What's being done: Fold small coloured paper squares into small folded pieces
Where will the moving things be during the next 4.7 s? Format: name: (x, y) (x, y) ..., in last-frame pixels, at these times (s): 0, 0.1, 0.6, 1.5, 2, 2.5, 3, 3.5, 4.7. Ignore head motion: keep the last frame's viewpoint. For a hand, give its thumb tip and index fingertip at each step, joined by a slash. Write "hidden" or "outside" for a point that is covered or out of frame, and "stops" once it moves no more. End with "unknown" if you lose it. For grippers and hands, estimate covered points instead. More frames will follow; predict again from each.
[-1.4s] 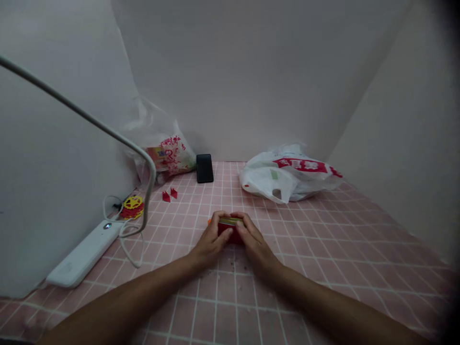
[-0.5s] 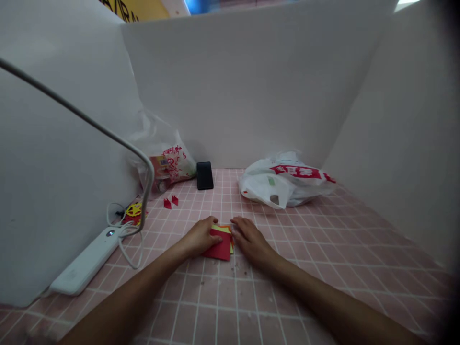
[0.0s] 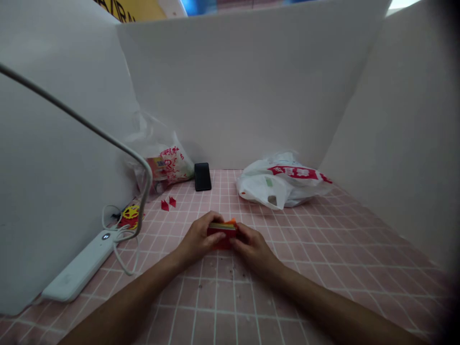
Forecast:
stack of coloured paper squares: (223, 234) (224, 228) (207, 216) (209, 235) (217, 229) (219, 234) (225, 240) (227, 240) (224, 237)
left hand: (222, 234)/(223, 225) (223, 234)/(221, 212) (208, 217)/(203, 200) (208, 233)/(215, 210) (214, 228)/(216, 219) (226, 235)/(220, 216) (219, 224)/(223, 232) (218, 223)/(225, 231) (223, 231)/(221, 222)
right hand: (230, 239)/(224, 232) (234, 237)/(227, 230) (232, 233)/(225, 223) (223, 234)/(225, 230) (227, 228)/(233, 226) (228, 226)/(221, 219) (231, 225)/(223, 229) (234, 226)/(229, 230) (227, 228)/(225, 219)

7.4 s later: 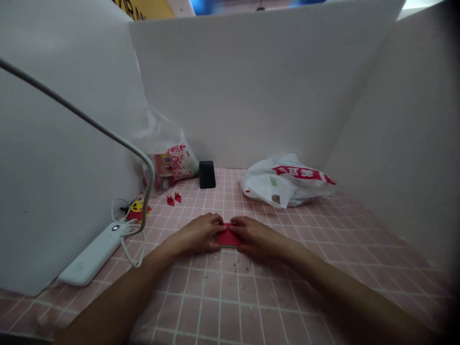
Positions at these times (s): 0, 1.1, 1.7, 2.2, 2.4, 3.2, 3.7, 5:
stack of coloured paper squares: (229, 237) (229, 227) (233, 239) (233, 238) (233, 238) (234, 242) stops
orange paper square: hidden hidden (232, 238) (232, 236) (232, 236) (234, 234) (232, 226) (233, 228)
left hand: (220, 246)/(229, 237) (219, 234)/(224, 233) (224, 230)/(227, 224) (225, 250)/(229, 233) (225, 250)/(228, 232) (227, 244)/(231, 235) (221, 221)/(224, 224) (223, 223)/(224, 225)

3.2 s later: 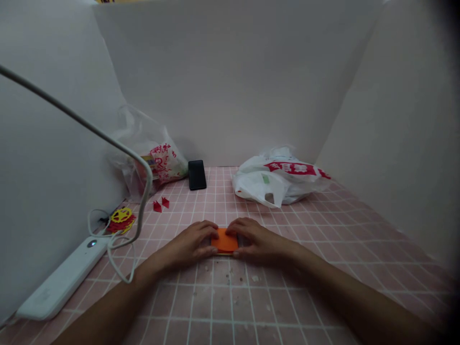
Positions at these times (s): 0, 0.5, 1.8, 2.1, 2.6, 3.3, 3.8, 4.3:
left hand: (218, 251)/(222, 240) (209, 227)/(214, 230) (212, 228)/(213, 231) (212, 236)/(219, 238) (218, 248)/(222, 245) stops
right hand: (234, 256)/(225, 238) (232, 234)/(230, 224) (233, 230)/(235, 234) (233, 236)/(233, 246) (234, 245)/(232, 251) stops

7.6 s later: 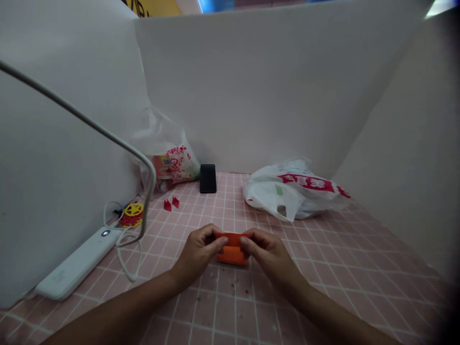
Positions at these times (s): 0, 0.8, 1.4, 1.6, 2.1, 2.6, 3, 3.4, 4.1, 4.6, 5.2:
left hand: (228, 239)/(224, 244) (228, 238)/(225, 242) (229, 239)/(225, 238) (229, 237)/(220, 229) (223, 233)/(219, 237) stops
right hand: (241, 236)/(240, 247) (242, 238)/(248, 244) (242, 239)/(246, 244) (242, 239)/(245, 244) (244, 238)/(247, 244) (244, 238)/(249, 243) (245, 238)/(250, 244) (244, 237)/(250, 244) (244, 237)/(251, 243) (244, 238)/(251, 243) (241, 238)/(242, 239)

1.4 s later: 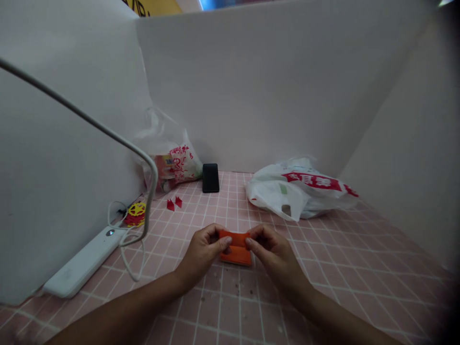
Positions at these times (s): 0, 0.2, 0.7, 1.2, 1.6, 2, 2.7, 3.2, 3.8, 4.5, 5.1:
left hand: (233, 239)/(229, 237) (232, 236)/(223, 228) (227, 232)/(223, 236) (227, 234)/(222, 237) (228, 233)/(223, 239) (226, 233)/(221, 238) (225, 232)/(220, 239) (225, 233)/(220, 238) (225, 234)/(220, 238) (227, 236)/(221, 224) (235, 247)/(229, 253)

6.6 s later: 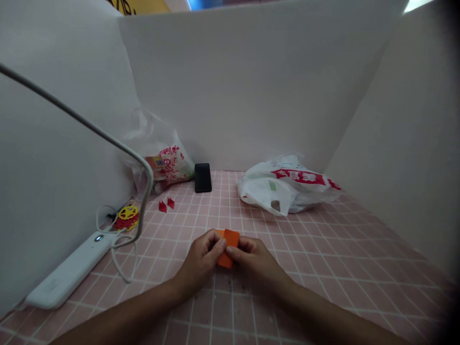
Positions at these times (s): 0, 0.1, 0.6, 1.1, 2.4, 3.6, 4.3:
left hand: (226, 240)/(221, 251) (226, 240)/(221, 251) (225, 238)/(219, 248) (225, 238)/(220, 245) (223, 230)/(213, 244) (228, 247)/(230, 243) (229, 245)/(223, 252)
right hand: (224, 248)/(222, 251) (226, 246)/(225, 253) (225, 244)/(228, 258) (226, 244)/(238, 263) (233, 234)/(241, 249) (230, 241)/(235, 250) (230, 237)/(236, 248)

